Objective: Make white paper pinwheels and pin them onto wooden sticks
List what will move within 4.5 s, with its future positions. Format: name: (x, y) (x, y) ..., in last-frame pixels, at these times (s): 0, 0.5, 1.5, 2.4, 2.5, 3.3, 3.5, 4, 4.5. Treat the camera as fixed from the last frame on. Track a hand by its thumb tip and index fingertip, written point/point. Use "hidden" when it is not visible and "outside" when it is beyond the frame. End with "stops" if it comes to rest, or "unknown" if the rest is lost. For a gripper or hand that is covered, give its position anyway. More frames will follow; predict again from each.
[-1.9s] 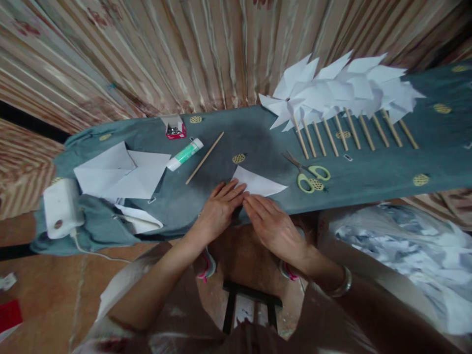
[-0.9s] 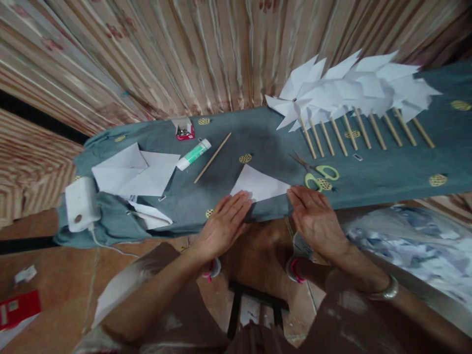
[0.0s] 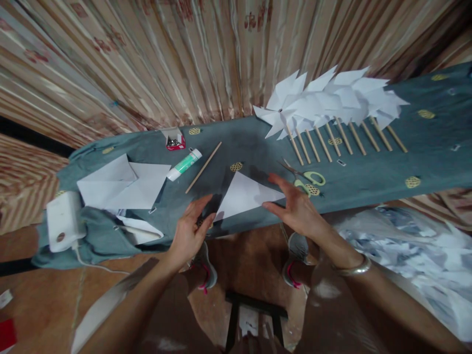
white paper square with blue drawing: (246, 197) (241, 195) (247, 192) (239, 186) (245, 188) (240, 179) (234, 177) (218, 151) (209, 154)
scissors with light green handles: (302, 177) (302, 177) (302, 177) (302, 177) (302, 177) (303, 179) (301, 178) (276, 192) (264, 200)
left hand: (214, 214)/(214, 198) (218, 196)/(213, 178) (215, 226)/(217, 211) (220, 186)/(218, 176) (228, 189)/(222, 175) (224, 184)/(219, 181) (218, 182)/(214, 179) (200, 161)/(199, 167) (194, 164)/(195, 168)
right hand: (264, 202)/(269, 175) (263, 189)/(256, 184) (292, 209)/(283, 199) (264, 187)/(256, 188) (270, 185)/(262, 187) (310, 187)/(308, 179) (310, 188)/(307, 178) (285, 205)/(276, 195) (265, 204)/(254, 199)

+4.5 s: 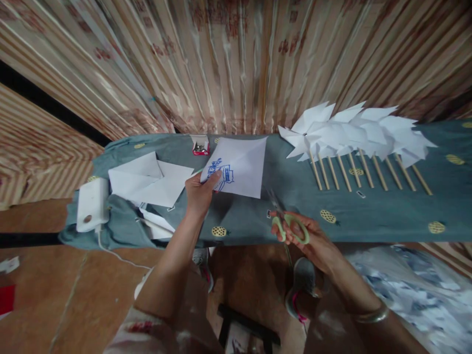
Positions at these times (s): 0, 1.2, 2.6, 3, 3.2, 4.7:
white paper square with blue drawing: (237, 166) (241, 167) (245, 171) (245, 171) (249, 174) (255, 181)
scissors with light green handles: (285, 219) (271, 216) (274, 215) stops
left hand: (221, 172)/(220, 176) (225, 175)/(224, 178) (230, 179)/(229, 181) (231, 179)/(229, 181) (234, 181)/(232, 186) (240, 186)/(238, 192)
right hand: (288, 224)/(274, 216) (274, 223)/(261, 217) (273, 225)/(267, 215) (271, 223)/(265, 216) (272, 224)/(266, 216) (271, 224)/(271, 225)

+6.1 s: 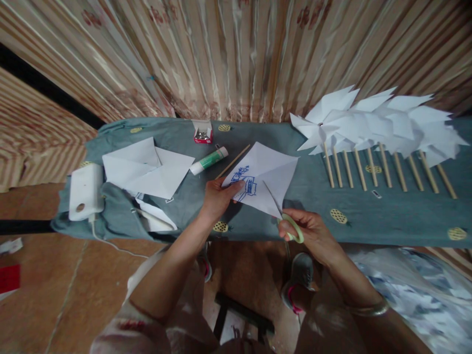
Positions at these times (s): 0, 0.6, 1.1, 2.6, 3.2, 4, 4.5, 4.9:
white paper square with blue drawing: (262, 177) (264, 182) (283, 208) (241, 154) (244, 152) (249, 156) (250, 156) (252, 160)
scissors with light green handles: (284, 216) (353, 198) (326, 196) (273, 229) (275, 227) (274, 225) stops
left hand: (247, 180)/(242, 188) (249, 187)/(246, 184) (268, 194)/(263, 191) (249, 172)/(238, 158) (250, 170)/(241, 157) (256, 176)/(245, 160) (256, 176)/(244, 160) (258, 179)/(247, 161)
right hand: (278, 223)/(277, 223) (330, 214)/(328, 195) (310, 205)/(316, 189) (266, 237)/(262, 235) (268, 235)/(263, 233) (269, 233)/(265, 231) stops

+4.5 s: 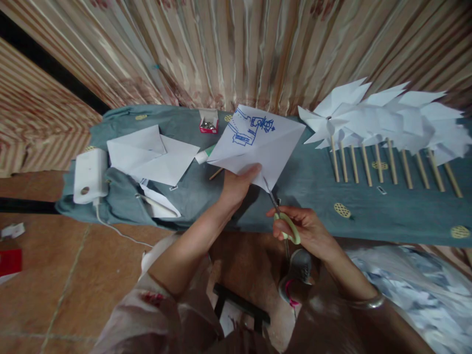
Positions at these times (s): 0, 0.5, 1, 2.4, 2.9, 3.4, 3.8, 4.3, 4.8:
white paper square with blue drawing: (257, 145) (258, 149) (258, 149) (272, 161) stops
left hand: (262, 165)/(250, 149) (264, 167)/(253, 151) (263, 169)/(255, 155) (274, 182)/(268, 173) (275, 184)/(268, 175) (275, 184)/(268, 175) (274, 183)/(266, 172) (274, 183)/(267, 172) (274, 181)/(267, 168)

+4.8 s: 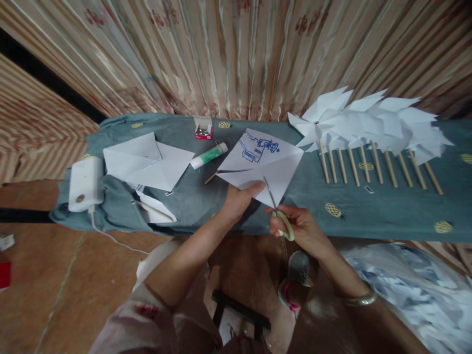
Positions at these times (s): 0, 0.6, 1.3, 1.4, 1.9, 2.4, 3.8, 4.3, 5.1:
white paper square with blue drawing: (261, 164) (271, 166) (294, 187) (297, 182) (279, 171) (253, 147) (257, 150) (256, 151) (262, 158)
scissors with light green handles: (277, 210) (342, 200) (340, 190) (344, 188) (321, 187) (290, 215) stops
left hand: (265, 183)/(260, 172) (268, 186)/(259, 167) (278, 191)/(272, 194) (275, 182)/(274, 187) (267, 171)/(265, 168) (239, 156)/(240, 151) (243, 158)/(243, 153) (242, 159)/(245, 155) (248, 163)/(251, 159)
right hand: (268, 221)/(266, 218) (342, 204)/(322, 201) (316, 195)/(318, 189) (319, 190)/(321, 187) (308, 187)/(305, 191) (289, 221)/(274, 217) (282, 226)/(276, 219) stops

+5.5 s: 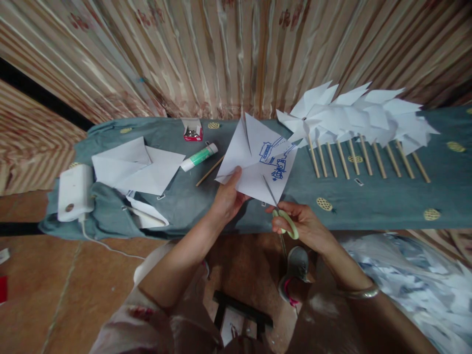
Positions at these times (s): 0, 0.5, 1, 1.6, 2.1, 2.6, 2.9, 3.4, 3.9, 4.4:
white paper square with blue drawing: (256, 162) (257, 163) (257, 163) (259, 165) (260, 166) (259, 167) (256, 163) (256, 169) (274, 194) (282, 169)
scissors with light green handles: (280, 210) (280, 210) (279, 209) (280, 208) (280, 208) (278, 208) (281, 213) (318, 205) (315, 192) (314, 178)
left hand: (241, 168)/(246, 164) (243, 168)/(246, 165) (243, 170)/(247, 166) (245, 171)/(248, 165) (246, 171)/(248, 165) (245, 171)/(248, 166) (243, 168)/(244, 162) (242, 171)/(241, 163) (261, 187)/(259, 181) (252, 168)/(266, 167)
right hand: (271, 220)/(269, 216) (271, 219)/(270, 215) (270, 220)/(269, 215) (270, 220)/(268, 215) (269, 223)/(270, 216) (268, 219)/(270, 216) (277, 222)/(270, 222) (316, 212)/(303, 210) (298, 207)/(301, 195) (291, 182)/(295, 176)

